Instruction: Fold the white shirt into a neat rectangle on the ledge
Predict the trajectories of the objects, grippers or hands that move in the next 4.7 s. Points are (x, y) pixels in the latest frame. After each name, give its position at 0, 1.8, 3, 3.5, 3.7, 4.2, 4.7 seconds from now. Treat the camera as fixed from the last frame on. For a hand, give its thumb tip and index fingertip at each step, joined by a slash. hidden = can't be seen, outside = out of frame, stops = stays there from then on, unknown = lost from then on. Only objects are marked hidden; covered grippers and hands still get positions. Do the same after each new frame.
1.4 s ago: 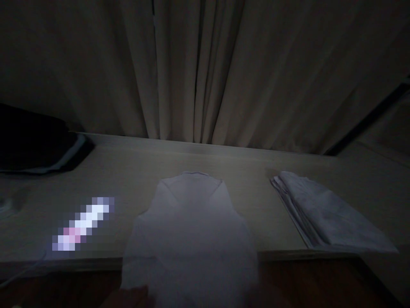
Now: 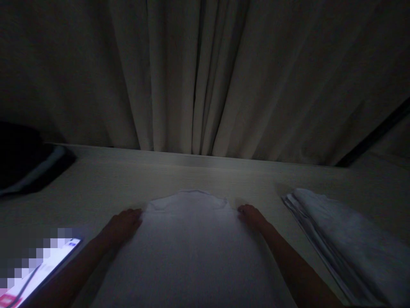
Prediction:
white shirt: (191, 257) (191, 246) outside (189, 295) (187, 290) (188, 292) (190, 286)
left hand: (140, 220)/(141, 213) (108, 279)/(112, 273) outside (153, 236)/(158, 224) (155, 237)/(155, 237) (153, 228)/(153, 232) (170, 218)/(171, 218)
right hand: (242, 217)/(239, 213) (263, 259)/(260, 257) outside (223, 234)/(219, 224) (219, 234)/(216, 226) (222, 221)/(222, 222) (215, 219)/(215, 215)

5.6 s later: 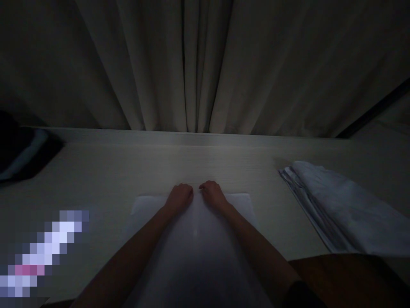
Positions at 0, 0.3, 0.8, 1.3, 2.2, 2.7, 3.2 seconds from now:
white shirt: (195, 250) (196, 257) (192, 268) (193, 260) (192, 224) (186, 238) (186, 238)
left hand: (192, 193)/(191, 195) (188, 196)/(187, 191) (158, 260)/(153, 239) (160, 253)/(154, 231) (164, 221)/(158, 205) outside outside
right hand: (203, 190)/(200, 189) (221, 206)/(217, 200) (234, 250)/(232, 233) (230, 246)/(229, 227) (223, 220)/(223, 204) (193, 247)/(194, 234) outside/(254, 303)

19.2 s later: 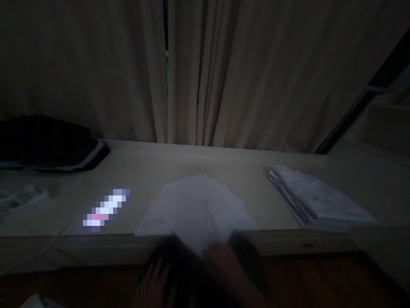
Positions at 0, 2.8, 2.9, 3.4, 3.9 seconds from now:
left hand: (170, 277)/(171, 261) (191, 242)/(193, 239) (189, 227)/(191, 221) (200, 221)/(191, 204) (173, 210)/(175, 207)
right hand: (211, 259)/(208, 261) (211, 199)/(212, 199) (214, 198)/(215, 195) (215, 207)/(218, 199) (225, 210)/(223, 206)

